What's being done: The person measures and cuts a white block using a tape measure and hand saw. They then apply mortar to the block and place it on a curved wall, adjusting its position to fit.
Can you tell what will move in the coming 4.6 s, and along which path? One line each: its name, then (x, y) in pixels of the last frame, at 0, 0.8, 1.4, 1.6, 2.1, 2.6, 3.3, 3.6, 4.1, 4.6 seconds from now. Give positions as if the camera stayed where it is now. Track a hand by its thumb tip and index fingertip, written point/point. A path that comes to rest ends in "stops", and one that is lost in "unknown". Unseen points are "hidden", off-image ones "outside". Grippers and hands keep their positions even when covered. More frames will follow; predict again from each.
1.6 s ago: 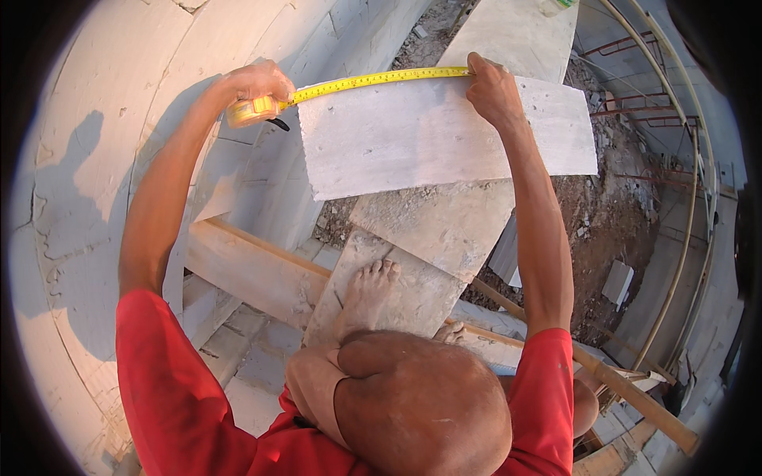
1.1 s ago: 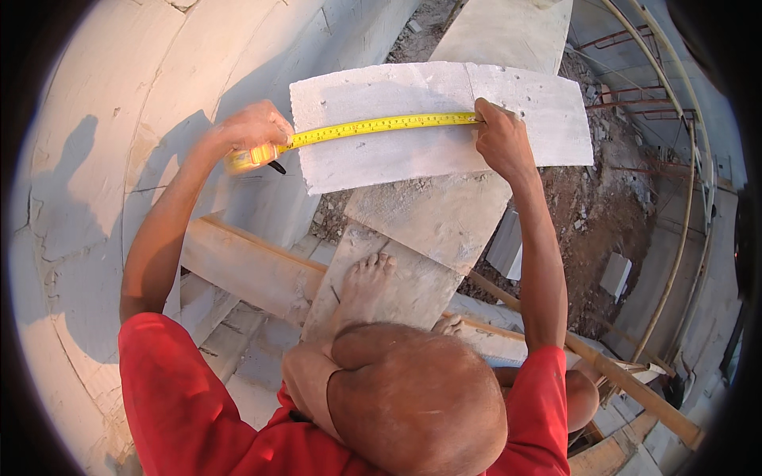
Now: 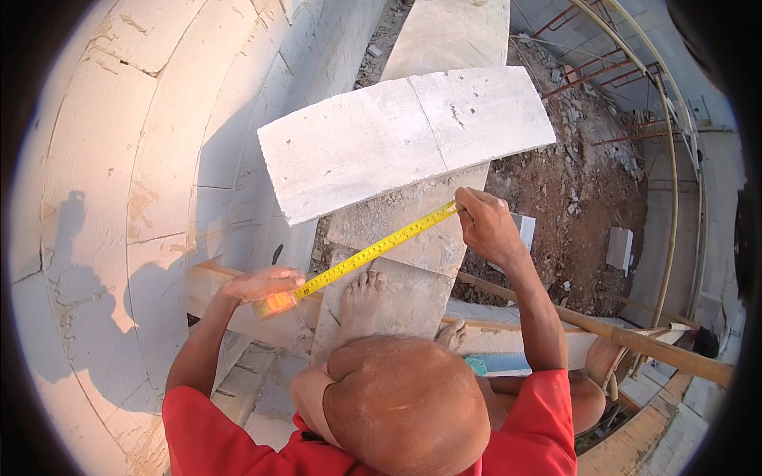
orange tape measure: (276, 305) (476, 242) (558, 344) (560, 340) (566, 350) (613, 343) (578, 347) (574, 345) (604, 131) (479, 39)
large white block: (411, 133) (411, 133) (381, 112) (377, 105) (369, 100) (384, 104) (404, 118) (405, 120) (414, 126) (397, 141)
left hand: (303, 286)/(306, 284) (523, 245)/(499, 159) (255, 114)/(230, 104) (247, 123)/(250, 131) (235, 142)/(234, 137) (254, 121)/(253, 125) (266, 115)/(272, 122) (268, 117)/(271, 124) (271, 121)/(280, 132) (269, 133)/(269, 149)
right hand: (467, 211)/(467, 206) (454, 291)/(484, 203) (560, 340)/(571, 344) (561, 338)/(575, 341) (562, 350)/(574, 354) (514, 394)/(518, 391) (575, 345)/(577, 346) (576, 341)/(574, 338) (607, 132)/(609, 117) (467, 37)/(474, 32)

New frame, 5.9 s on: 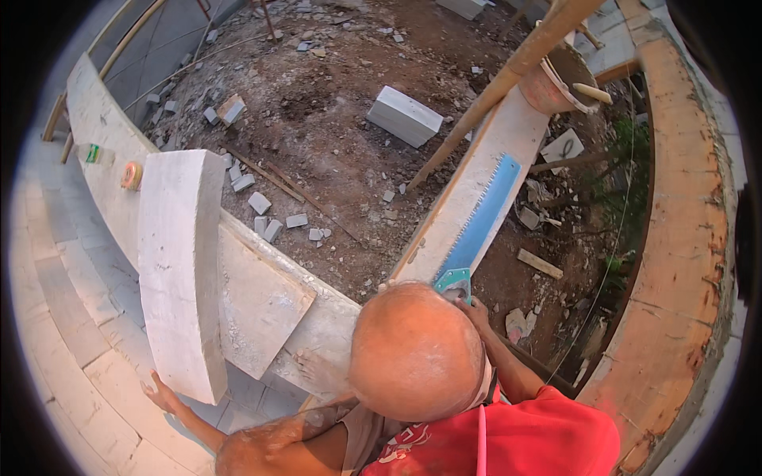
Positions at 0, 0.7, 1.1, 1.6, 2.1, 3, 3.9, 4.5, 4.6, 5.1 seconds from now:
hand saw with teal handle: (474, 232) (612, 10) (167, 253) (200, 299) (205, 302) (215, 307) (266, 308) (230, 309) (171, 293) (162, 294)
left hand: (148, 368)/(142, 381) (136, 281)/(137, 280) (154, 279)/(156, 283) (151, 279)/(155, 283) (151, 278)/(153, 284) stops
right hand: (456, 301)/(458, 300) (644, 211)/(629, 147) (222, 324)/(224, 282) (254, 341)/(250, 314) (254, 345)/(262, 317) (253, 356)/(257, 323) (315, 357)/(318, 324) (269, 362)/(271, 322) (203, 322)/(228, 309) (183, 322)/(211, 307)

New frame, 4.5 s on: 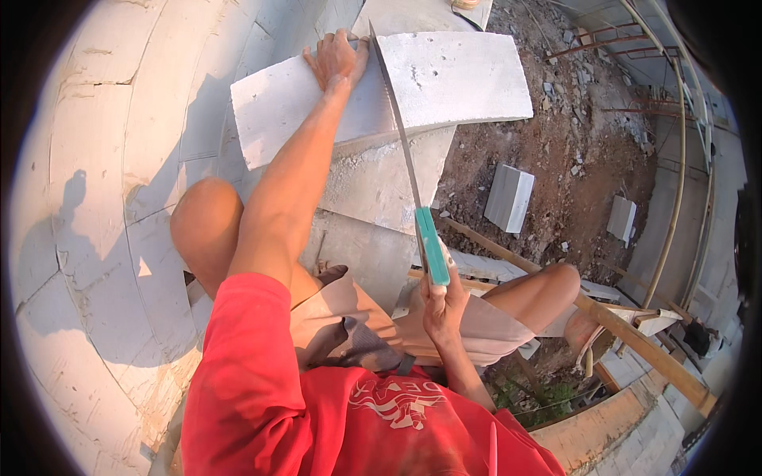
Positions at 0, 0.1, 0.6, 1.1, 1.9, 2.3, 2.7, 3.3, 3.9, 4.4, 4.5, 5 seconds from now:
hand saw with teal handle: (410, 173) (390, 87) (385, 76) (387, 82) (421, 201) (406, 149) (394, 101) (406, 151) (423, 209) (411, 176) (422, 213) (420, 202)
right hand: (430, 263)/(434, 232) (420, 168)/(418, 177) (423, 150)/(416, 158) (426, 160)/(419, 163) (443, 290)/(439, 261) (433, 241)/(430, 224) (419, 192)/(417, 197) (434, 254)/(430, 239) (451, 310)/(442, 283) (441, 268)/(433, 250) (451, 317)/(442, 284) (446, 288)/(438, 256)

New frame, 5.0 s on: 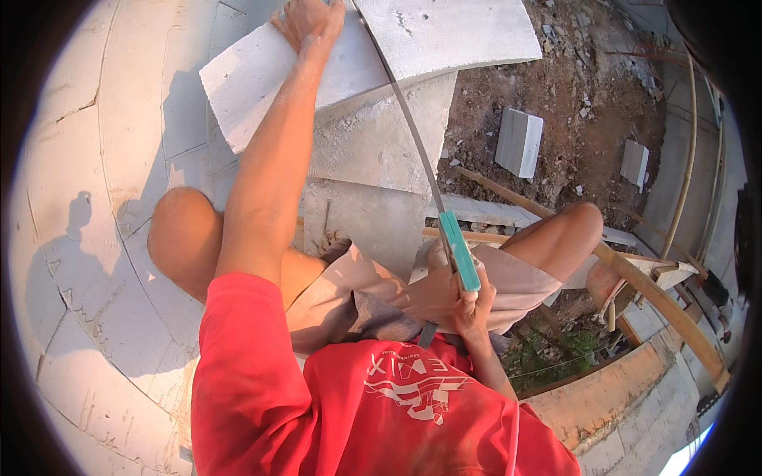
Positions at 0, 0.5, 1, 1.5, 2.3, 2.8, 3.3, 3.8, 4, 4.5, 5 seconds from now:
hand saw with teal handle: (426, 167) (431, 176) (432, 179) (436, 185) (410, 81) (408, 93) (397, 67) (401, 87) (436, 166) (440, 171) (439, 172)
right hand: (464, 263)/(453, 224) (467, 274)/(456, 238) (467, 278)/(459, 235) (464, 279)/(460, 233) (411, 170)/(417, 150) (411, 187)/(419, 161) (400, 146)/(406, 125) (410, 170)/(414, 149) (442, 261)/(451, 214) (452, 266)/(453, 220) (449, 270)/(458, 218)

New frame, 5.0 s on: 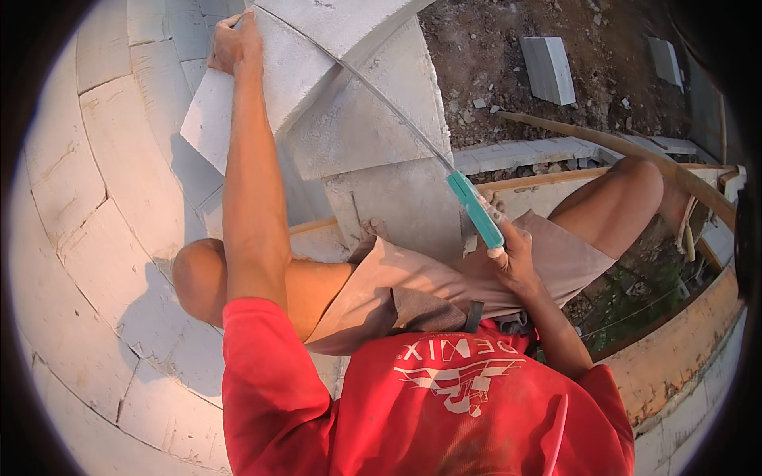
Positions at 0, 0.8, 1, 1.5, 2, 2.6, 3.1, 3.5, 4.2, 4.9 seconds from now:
small white block piece: hidden hidden (272, 95) (258, 96) (265, 98) (299, 140) (304, 134) (318, 146) (321, 136) (321, 136)
hand saw with teal handle: (417, 133) (418, 137) (453, 147) (663, 215) (611, 207) (617, 187) (605, 201) (592, 201) stops
left hand: (250, 11)/(239, 19) (250, 10)/(239, 17) (252, 11)/(241, 18) (243, 17)/(236, 23) (255, 21)/(247, 27) (362, 88)/(350, 87) (360, 94)/(348, 73) (337, 189)/(325, 161) (304, 419)/(301, 349) (694, 262)/(673, 239)
right hand: (474, 239)/(474, 175) (485, 261)/(486, 211) (530, 314)/(531, 234) (639, 274)/(634, 266) (566, 239)/(570, 241) (542, 220)/(545, 223) (572, 249)/(570, 250) (576, 383)/(564, 377) (566, 437)/(554, 434) (642, 363)/(633, 363)

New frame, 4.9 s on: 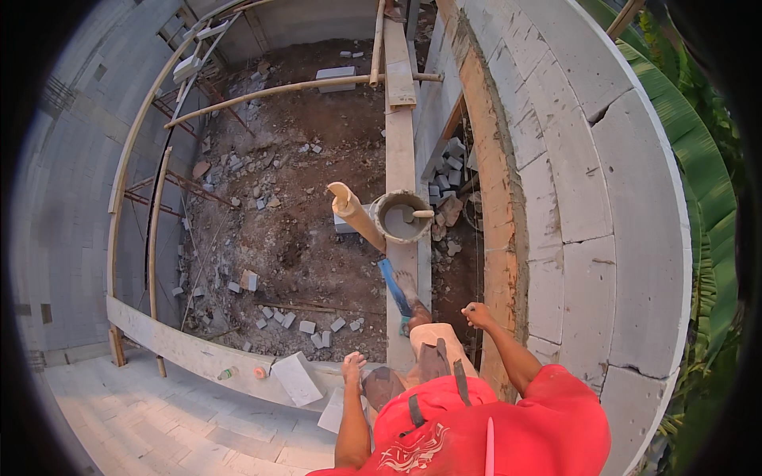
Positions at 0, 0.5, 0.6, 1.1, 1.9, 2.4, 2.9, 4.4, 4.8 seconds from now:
mortar bucket: (401, 217) (401, 217) (401, 217) (400, 221) (434, 229) (430, 287) (434, 354) outside (503, 472)
trowel with wooden handle: (418, 214) (418, 214) (418, 214) (418, 214) (418, 214) (418, 214) (418, 214) outside outside
left hand: (357, 353)/(357, 352) (395, 271)/(391, 279) (395, 263)/(390, 272) (388, 254)/(383, 251) (399, 262)/(394, 255) (375, 295)/(371, 285) (384, 345)/(385, 328) (477, 471)/(484, 465) (474, 465)/(479, 460)
right hand: (461, 309)/(464, 312) (460, 271)/(463, 270) (477, 282)/(482, 279) (535, 308)/(541, 301) (567, 333)/(574, 330) (559, 338)/(574, 334) (550, 355)/(565, 349) outside outside

